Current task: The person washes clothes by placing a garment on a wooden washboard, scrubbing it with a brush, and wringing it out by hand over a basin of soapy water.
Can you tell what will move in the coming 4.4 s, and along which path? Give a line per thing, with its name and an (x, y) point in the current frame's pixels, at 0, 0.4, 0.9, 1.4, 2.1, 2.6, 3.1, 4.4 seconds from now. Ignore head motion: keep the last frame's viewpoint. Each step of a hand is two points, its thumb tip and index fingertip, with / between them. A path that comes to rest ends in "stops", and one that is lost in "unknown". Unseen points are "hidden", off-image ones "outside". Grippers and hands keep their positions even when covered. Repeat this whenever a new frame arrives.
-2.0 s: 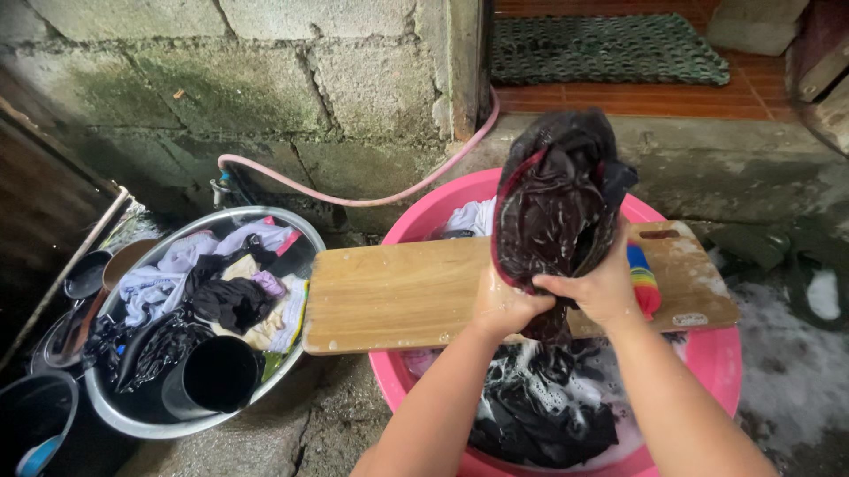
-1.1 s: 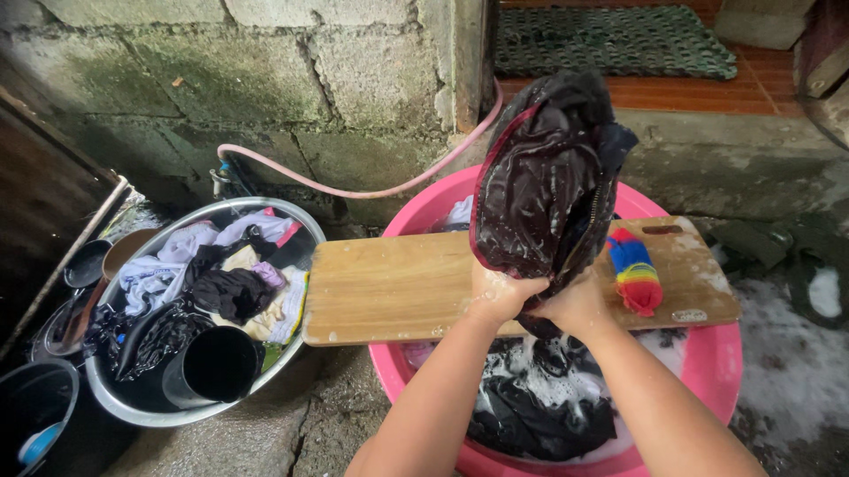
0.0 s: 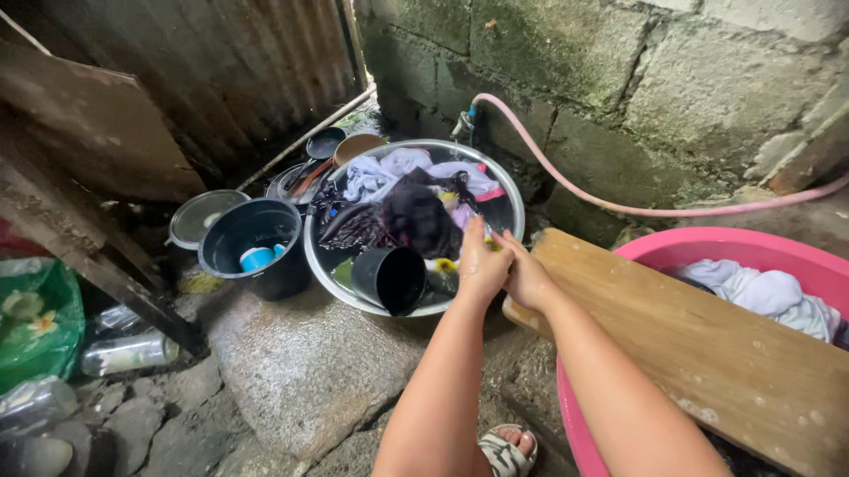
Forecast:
black shorts with small white marks: hidden hidden outside (765, 461) outside outside (848, 472) outside
left hand: (507, 246)/(477, 215) (592, 291)/(586, 256) (667, 442)/(654, 426) (665, 407)/(683, 400) outside/(824, 419) outside (840, 433)/(802, 362) outside/(840, 470)
right hand: (496, 276)/(493, 233) (617, 324)/(620, 279) outside outside outside outside outside outside

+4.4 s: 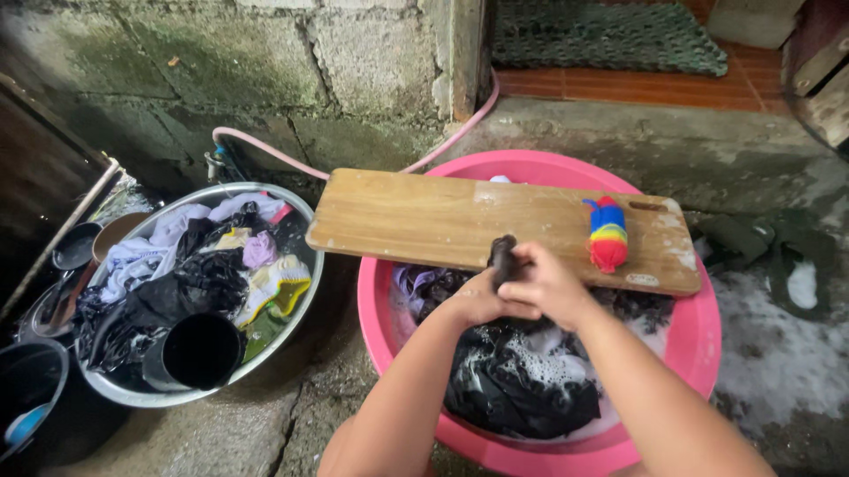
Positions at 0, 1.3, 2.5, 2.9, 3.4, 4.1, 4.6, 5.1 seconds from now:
black shorts with small white marks: (504, 268) (503, 266) (482, 273) (476, 269) (506, 282) (507, 225) (496, 239) (498, 257)
red, blue and yellow scrubber: (608, 235) (608, 235) (608, 235) (608, 235) (608, 235) (608, 235) (532, 134) (481, 172)
left hand: (528, 315)/(518, 285) (477, 271)/(433, 210) (457, 236)/(461, 186) (460, 233)/(453, 175) (425, 270)/(435, 238) (447, 152)/(448, 142) (453, 193)/(422, 172) (451, 204)/(421, 186)
right hand: (511, 283)/(514, 251) (606, 221)/(601, 223) (574, 240)/(538, 245) (511, 302)/(502, 298) (608, 232)/(612, 214) (601, 161)/(623, 131) (542, 182)/(569, 159) (502, 218)/(504, 187)

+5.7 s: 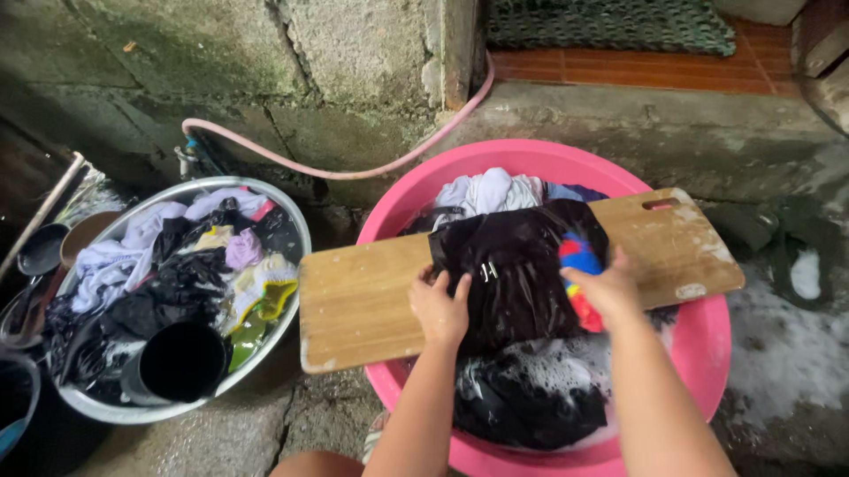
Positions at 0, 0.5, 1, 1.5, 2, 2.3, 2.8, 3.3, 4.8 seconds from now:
black shorts with small white marks: (517, 276) (539, 302) (546, 301) (540, 295) (542, 286) (542, 286) (542, 286) (542, 286) (523, 295)
red, blue and yellow scrubber: (580, 278) (642, 289) (625, 234) (620, 238) (640, 302) (604, 360) (640, 343) (557, 241) (555, 207)
left hand: (469, 278)/(447, 274) (474, 290)/(455, 295) (456, 288)/(448, 297) (457, 282)/(450, 289) (511, 289)/(507, 289) (556, 341)/(573, 347) (577, 337)/(597, 340) (457, 240)/(462, 236) (466, 244)/(432, 212)
right hand: (565, 268)/(622, 243) (628, 274)/(674, 250) (615, 246)/(616, 226) (618, 247)/(630, 223) (651, 288)/(637, 279) (616, 348)/(622, 340) (660, 350)/(653, 341) (557, 206)/(551, 197) (547, 223)/(567, 188)

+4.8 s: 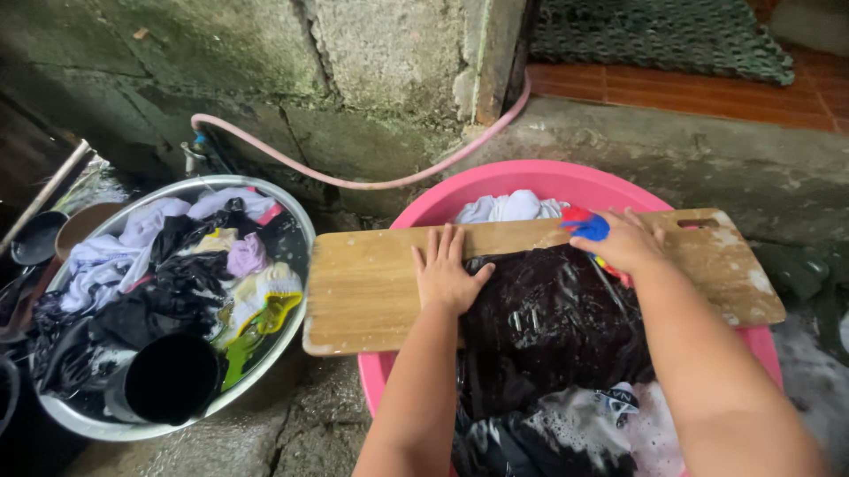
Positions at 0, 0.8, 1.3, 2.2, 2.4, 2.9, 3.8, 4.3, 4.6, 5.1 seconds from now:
black shorts with small white marks: (550, 325) (565, 328) (567, 331) (554, 335) (567, 329) (544, 333) (549, 324) (549, 333) (557, 325) (564, 311)
red, blue and yellow scrubber: (590, 233) (480, 349) (463, 314) (594, 273) (505, 293) (613, 276) (593, 279) (635, 318) (650, 303) (515, 269)
left hand: (491, 265)/(457, 228) (448, 318)/(458, 296) (447, 314)/(448, 294) (457, 314)/(447, 306) (457, 315)/(445, 307) (457, 315)/(444, 308) (458, 314)/(445, 303) (486, 317)/(455, 292) (488, 298)/(482, 282) (467, 312)/(444, 308)
right hand: (576, 247)/(599, 212) (492, 359)/(484, 311) (469, 330)/(458, 306) (595, 264)/(580, 267) (513, 313)/(518, 288) (603, 281)/(614, 262) (596, 302)/(616, 283) (614, 305)/(629, 314) (637, 283)/(648, 282) (509, 290)/(533, 261)

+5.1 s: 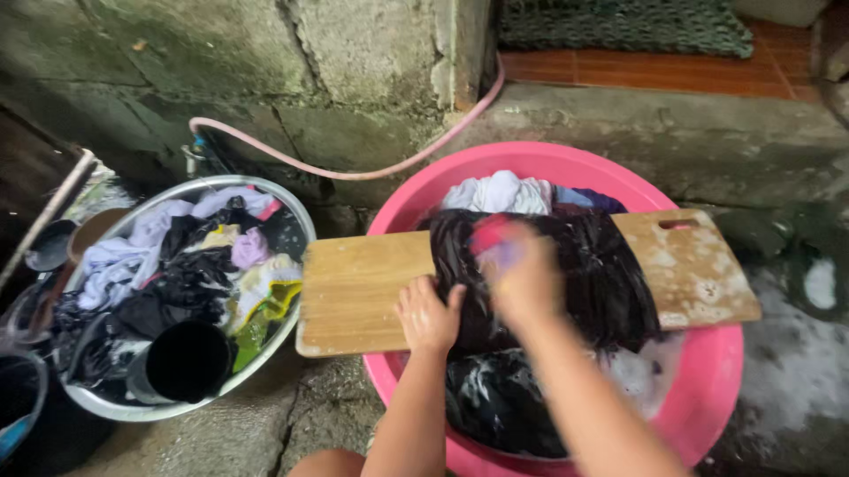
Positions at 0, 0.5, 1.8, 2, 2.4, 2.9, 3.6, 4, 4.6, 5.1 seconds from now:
red, blue and yellow scrubber: (495, 244) (476, 280) (439, 313) (436, 278) (531, 276) (558, 253) (677, 302) (629, 303) (641, 237) (583, 336)
left hand: (454, 288)/(432, 285) (443, 283)/(435, 286) (406, 292)/(397, 279) (405, 288)/(397, 279) (442, 289)/(426, 279) (448, 287)/(439, 292) (451, 282)/(440, 276) (473, 279)/(458, 281) (453, 259)/(424, 253) (470, 299)/(447, 279)
right hand: (491, 264)/(512, 236) (500, 287)/(517, 274) (443, 324)/(449, 292) (436, 289)/(447, 266) (529, 293)/(548, 279) (545, 276)/(558, 257) (645, 282)/(669, 280) (608, 300)/(637, 286) (620, 237)/(643, 211) (571, 341)/(594, 315)

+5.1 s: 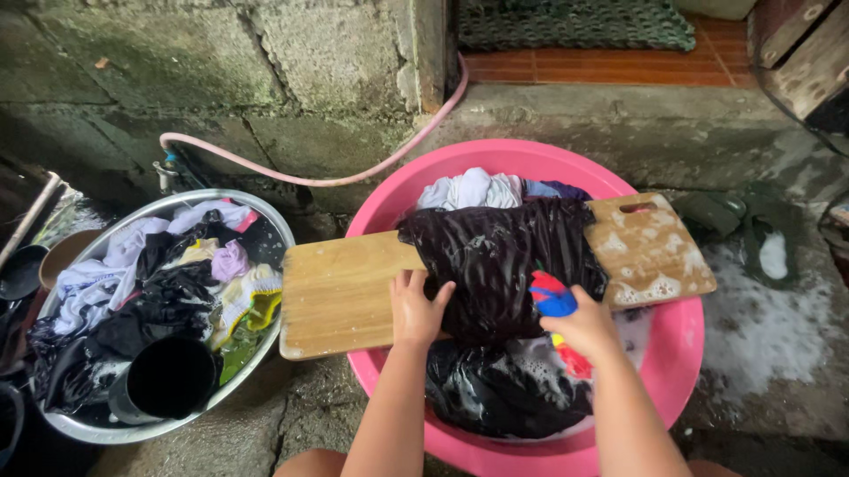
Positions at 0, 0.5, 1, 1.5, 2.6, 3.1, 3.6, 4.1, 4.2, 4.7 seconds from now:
black shorts with small white marks: (501, 265) (505, 267) (505, 258) (504, 264) (518, 215) (479, 219) (492, 144) (500, 243) (482, 249) (492, 249)
red, blue and yellow scrubber: (558, 318) (585, 329) (643, 285) (575, 331) (667, 197) (553, 209) (636, 87) (633, 253) (560, 241) (585, 220)
left hand: (447, 288)/(423, 271) (445, 293)/(432, 284) (407, 271)/(402, 281) (415, 282)/(423, 276) (431, 199)/(428, 193) (441, 222)/(436, 222) (388, 117)/(386, 109) (431, 285)/(413, 302) (432, 277)/(415, 284) (425, 293)/(420, 297)
right hand: (547, 323)/(568, 297) (575, 329)/(575, 321) (631, 283)/(629, 274) (568, 338)/(557, 322) (660, 190)/(655, 180) (541, 203)/(548, 202) (634, 85)/(634, 73) (611, 239)/(640, 228) (543, 223)/(582, 202) (566, 218)/(576, 201)

